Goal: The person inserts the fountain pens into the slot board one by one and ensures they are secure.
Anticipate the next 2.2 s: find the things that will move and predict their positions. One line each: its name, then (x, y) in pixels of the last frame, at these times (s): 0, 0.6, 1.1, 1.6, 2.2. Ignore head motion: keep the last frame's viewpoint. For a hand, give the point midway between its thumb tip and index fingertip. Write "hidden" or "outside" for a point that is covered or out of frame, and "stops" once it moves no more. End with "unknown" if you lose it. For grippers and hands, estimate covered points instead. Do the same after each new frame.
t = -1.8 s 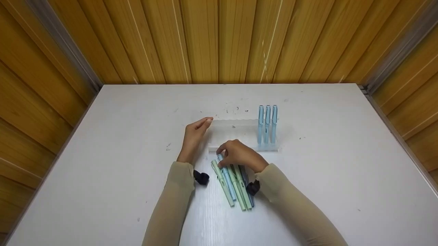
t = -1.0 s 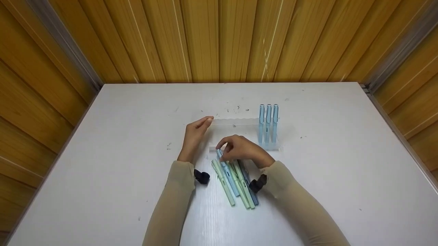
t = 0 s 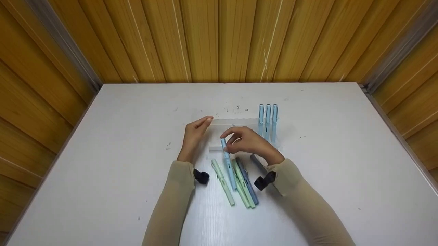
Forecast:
light blue fountain pen: (229, 164) (234, 152) (243, 139) (251, 131) (255, 124)
right hand: (226, 147) (233, 135) (245, 122) (255, 114) (260, 109)

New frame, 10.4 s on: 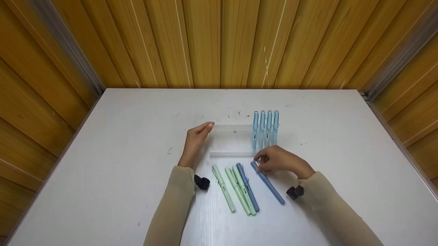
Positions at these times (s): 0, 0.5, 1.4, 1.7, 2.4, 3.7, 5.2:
dark blue fountain pen: (268, 182) (266, 184) (266, 185) (267, 184) (267, 181) (262, 158) (254, 131)
right hand: (260, 169) (257, 171) (256, 171) (256, 171) (256, 167) (256, 143) (257, 116)

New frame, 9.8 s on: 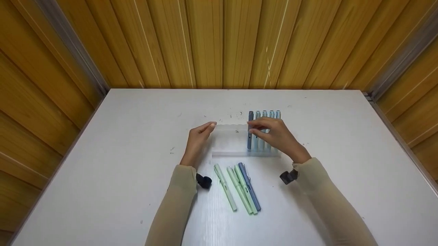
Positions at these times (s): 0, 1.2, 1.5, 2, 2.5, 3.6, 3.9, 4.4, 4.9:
dark blue fountain pen: (249, 187) (250, 186) (250, 187) (249, 190) (248, 194) (241, 189) (243, 181) (245, 167) (251, 147)
light green fountain pen: (240, 191) (240, 191) (238, 190) (236, 191) (235, 191) (227, 190) stops
light green fountain pen: (246, 189) (246, 189) (245, 189) (243, 191) (241, 193) (235, 191) stops
right hand: (252, 132) (245, 170) (245, 172) (245, 175) (250, 177) (253, 171) (252, 162) (252, 147) (256, 130)

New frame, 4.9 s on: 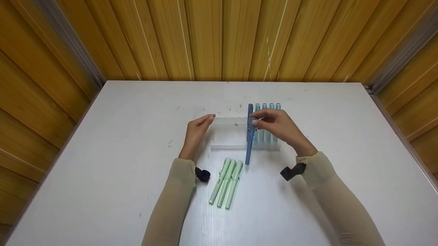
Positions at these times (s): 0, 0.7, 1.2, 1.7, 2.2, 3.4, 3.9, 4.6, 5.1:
dark blue fountain pen: (250, 140) (248, 124) (245, 122) stops
right hand: (255, 123) (255, 106) (252, 105) (249, 109) (246, 111) (246, 111) (246, 110) (242, 151) (242, 165)

